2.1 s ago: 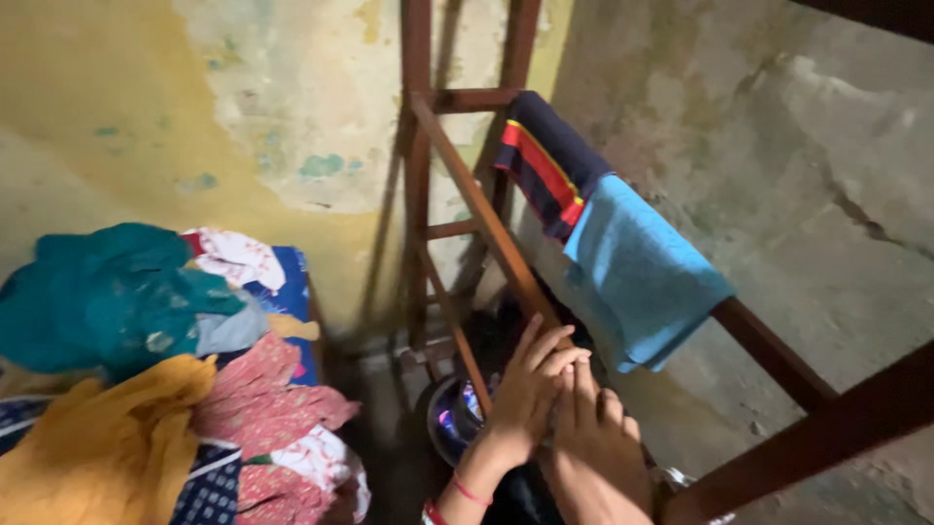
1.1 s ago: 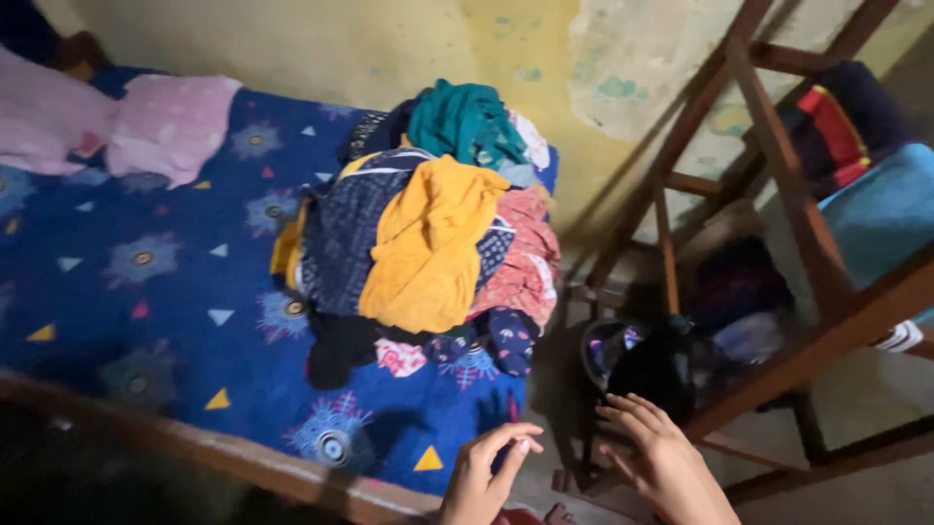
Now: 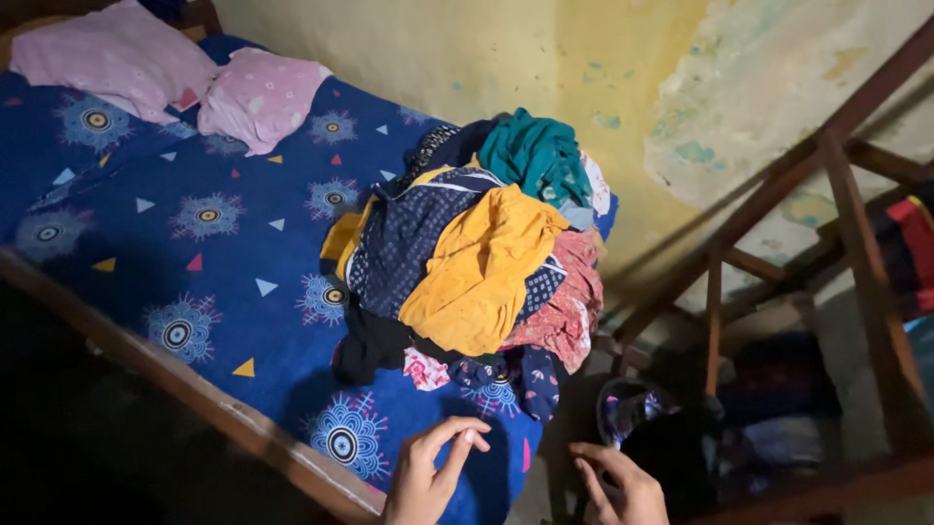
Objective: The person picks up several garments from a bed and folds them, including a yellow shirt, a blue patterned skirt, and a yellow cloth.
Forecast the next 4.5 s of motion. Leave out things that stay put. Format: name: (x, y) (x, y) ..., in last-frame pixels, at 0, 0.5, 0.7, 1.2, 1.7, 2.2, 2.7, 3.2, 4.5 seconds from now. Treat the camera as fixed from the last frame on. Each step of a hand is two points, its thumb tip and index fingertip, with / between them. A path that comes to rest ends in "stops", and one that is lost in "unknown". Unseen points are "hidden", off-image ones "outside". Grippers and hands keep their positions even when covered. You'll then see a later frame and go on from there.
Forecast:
yellow-orange garment: (482, 270) (482, 270) (482, 270) (482, 270) (482, 270) (482, 270) (491, 265) (508, 283) outside
navy patterned garment with white trim: (406, 241) (406, 241) (406, 241) (406, 241) (406, 241) (406, 241) (406, 241) (406, 241) (415, 301)
left hand: (471, 430)/(481, 429) (419, 369)/(428, 370) (375, 345)/(383, 346) (333, 355)/(344, 361) (365, 397)/(373, 400) (376, 330)/(387, 332) (394, 292)/(406, 279) (403, 305)/(418, 281) (388, 429)/(419, 398)
right hand: (580, 465)/(578, 447) (533, 437)/(534, 422) (470, 419)/(472, 399) (387, 384)/(392, 370) (446, 458)/(449, 441) (428, 400)/(433, 385) (407, 289)/(449, 276) (455, 339)/(463, 326) outside

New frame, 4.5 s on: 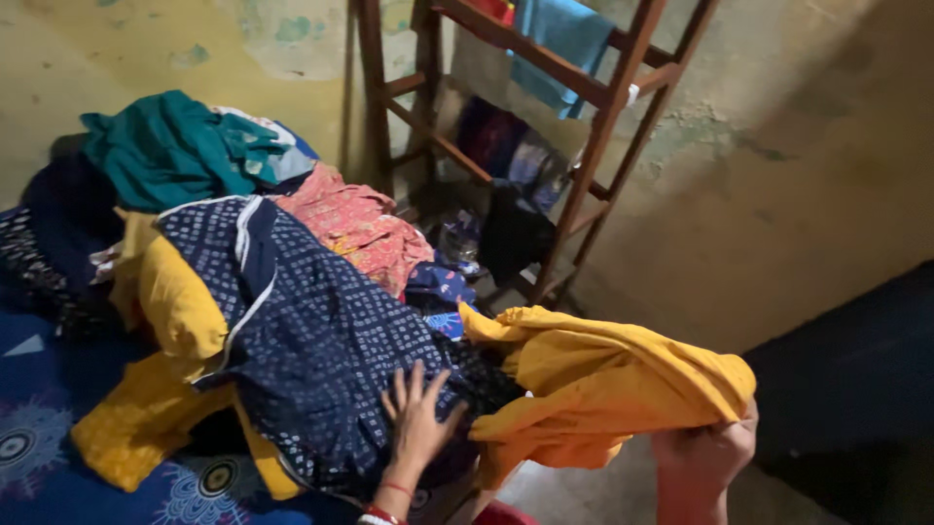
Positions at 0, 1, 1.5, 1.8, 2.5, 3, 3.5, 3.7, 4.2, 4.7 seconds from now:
yellow-orange garment: (606, 386) outside outside outside outside outside outside outside outside outside
navy patterned garment with white trim: (321, 343) (358, 375) stops
left hand: (464, 406)/(446, 368) outside/(618, 477) outside outside outside outside outside outside outside outside
right hand: (718, 391)/(706, 367) outside outside outside outside outside outside outside outside outside

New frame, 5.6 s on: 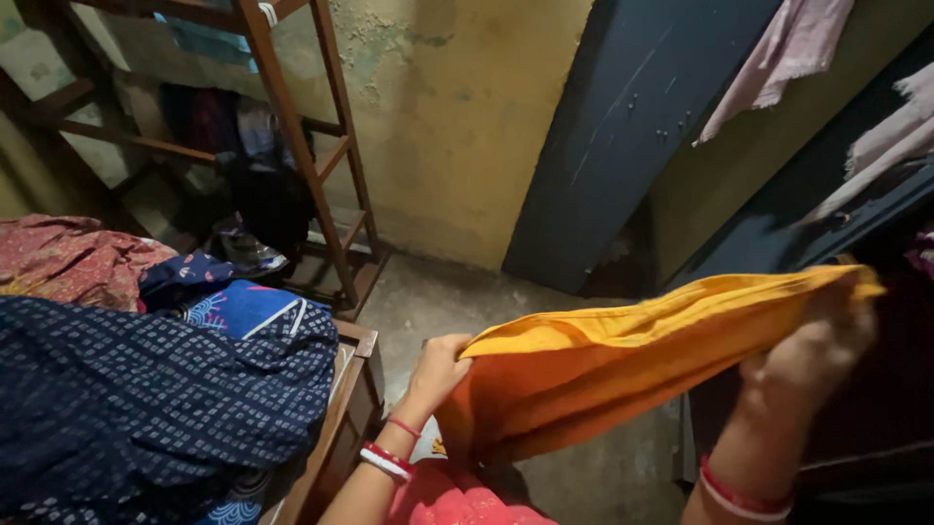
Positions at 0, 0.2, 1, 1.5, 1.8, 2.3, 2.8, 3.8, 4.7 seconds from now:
yellow-orange garment: (613, 362) (561, 382) (515, 392) (529, 395) (534, 397) (519, 381) (523, 377) (521, 415) (504, 403)
left hand: (469, 353)/(476, 341) (497, 355)/(508, 333) (402, 383)/(390, 347) (385, 361)/(375, 355) (367, 365)/(356, 358) (349, 312)/(360, 309) (443, 338)/(449, 338) (534, 393)/(527, 366) (525, 330)/(542, 330)
right hand: (839, 282)/(806, 287) (679, 302)/(668, 300) (652, 359)/(638, 329) (666, 365)/(647, 337) (671, 369)/(653, 344) (657, 373)/(640, 351) (652, 334)/(632, 337) (541, 384)/(547, 348) (557, 396)/(550, 367)

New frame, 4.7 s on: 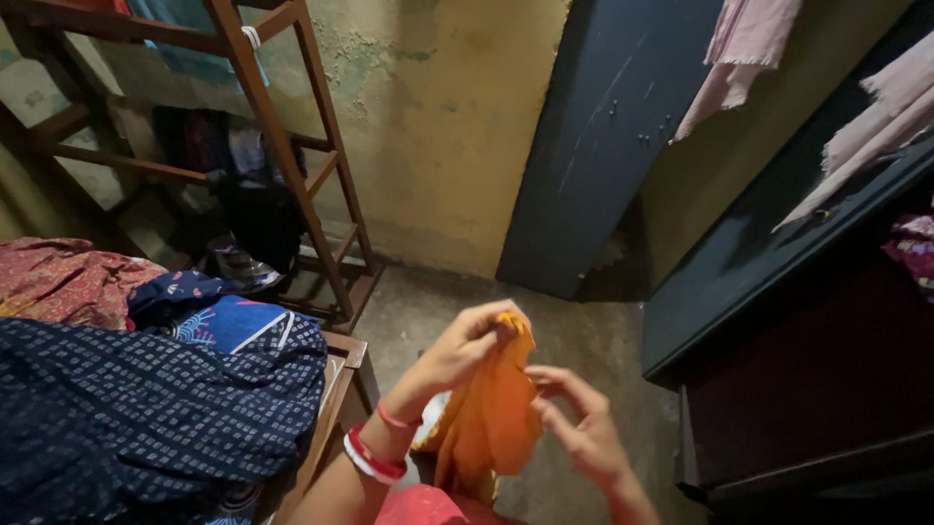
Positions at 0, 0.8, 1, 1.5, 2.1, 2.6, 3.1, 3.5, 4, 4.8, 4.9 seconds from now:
yellow-orange garment: (489, 408) (502, 351) (498, 350) (479, 369) (464, 362) (452, 360) (464, 334) (515, 306) (521, 313) (505, 348) (506, 361)
left hand: (508, 334)/(525, 333) (508, 215)/(523, 229) (508, 219)/(520, 232) (460, 246)/(475, 257) (383, 259)/(393, 257) (348, 252)/(357, 246) (339, 217)/(350, 215) (345, 181)/(352, 177) (380, 191)/(389, 186) (417, 244)/(416, 250) (452, 311)/(423, 276)
right hand: (543, 400)/(536, 371) (513, 445)/(522, 430) (553, 420)/(558, 399) (561, 384)/(521, 382) (596, 395)/(598, 377) (602, 392)/(606, 392) (617, 363)/(642, 343) (753, 279)/(784, 282) (727, 249)/(737, 238) (611, 322)/(640, 278) (608, 349)/(620, 297)

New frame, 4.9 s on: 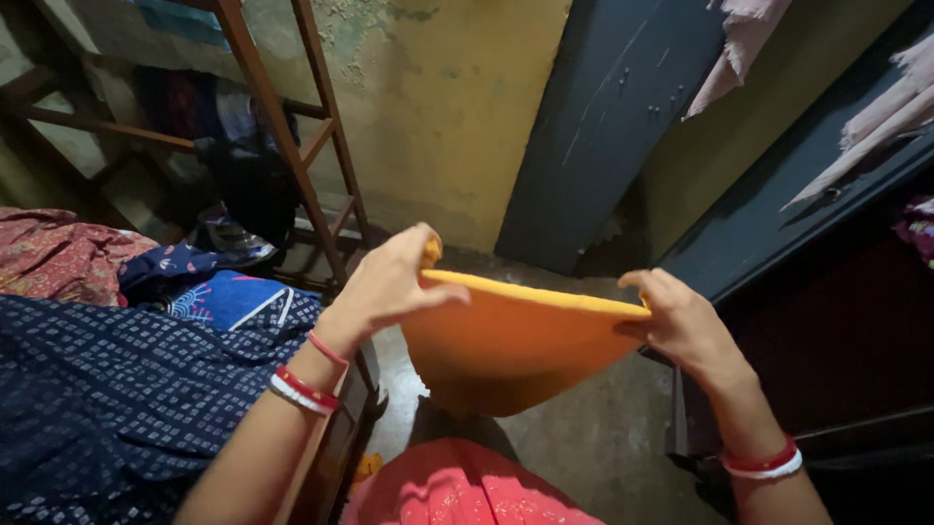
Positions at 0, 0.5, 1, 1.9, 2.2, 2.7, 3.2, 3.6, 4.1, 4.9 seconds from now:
yellow-orange garment: (511, 343) (565, 366) (507, 457) (516, 353) (519, 348) (500, 325) (485, 352) (467, 351) (467, 347) (469, 369)
left hand: (457, 292)/(427, 255) (436, 313)/(462, 296) (438, 409)/(450, 414) (425, 297)/(425, 303) (431, 264)/(440, 269) (477, 246)/(490, 244) (403, 283)/(414, 296) (441, 291)/(448, 299) (423, 286)/(434, 291) (372, 292)/(390, 299)
right hand: (615, 331)/(628, 279) (706, 397)/(681, 395) (580, 432)/(564, 425) (643, 326)/(627, 326) (679, 297)/(661, 298) (600, 323)/(601, 314) (624, 319)/(602, 316) (593, 335)/(595, 318) (598, 333)/(605, 324) (624, 345)/(582, 341)

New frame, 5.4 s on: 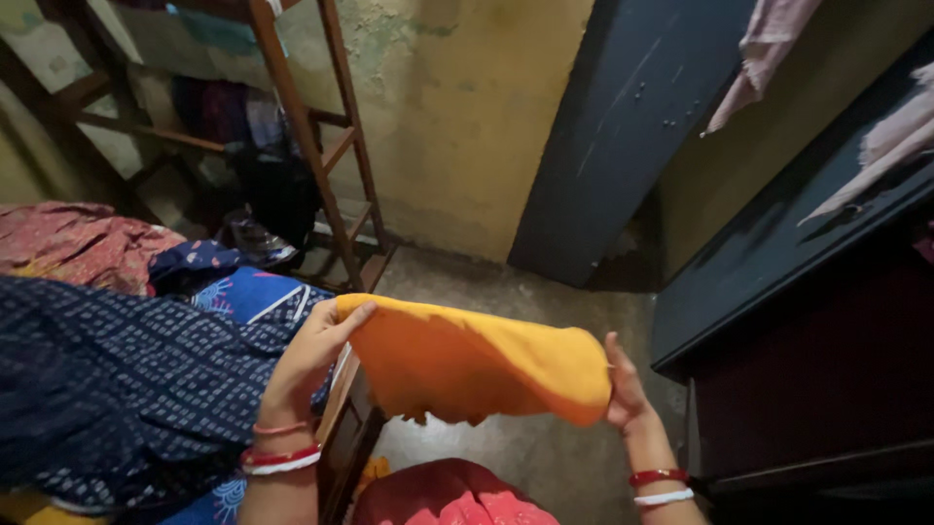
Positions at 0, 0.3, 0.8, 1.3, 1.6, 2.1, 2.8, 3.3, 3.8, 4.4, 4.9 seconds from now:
yellow-orange garment: (474, 362) (475, 360) (480, 300) (433, 323) (366, 394) outside outside outside outside outside outside
left hand: (371, 308)/(389, 315) (359, 309)/(376, 312) (358, 243)/(373, 239) (275, 334)/(296, 330) (194, 473)/(219, 459) outside outside outside outside outside outside
right hand: (610, 338)/(567, 348) (621, 312)/(607, 315) (603, 244)/(595, 240) (564, 250)/(551, 247) (501, 258)/(482, 267) (326, 355)/(311, 371) outside outside outside outside outside

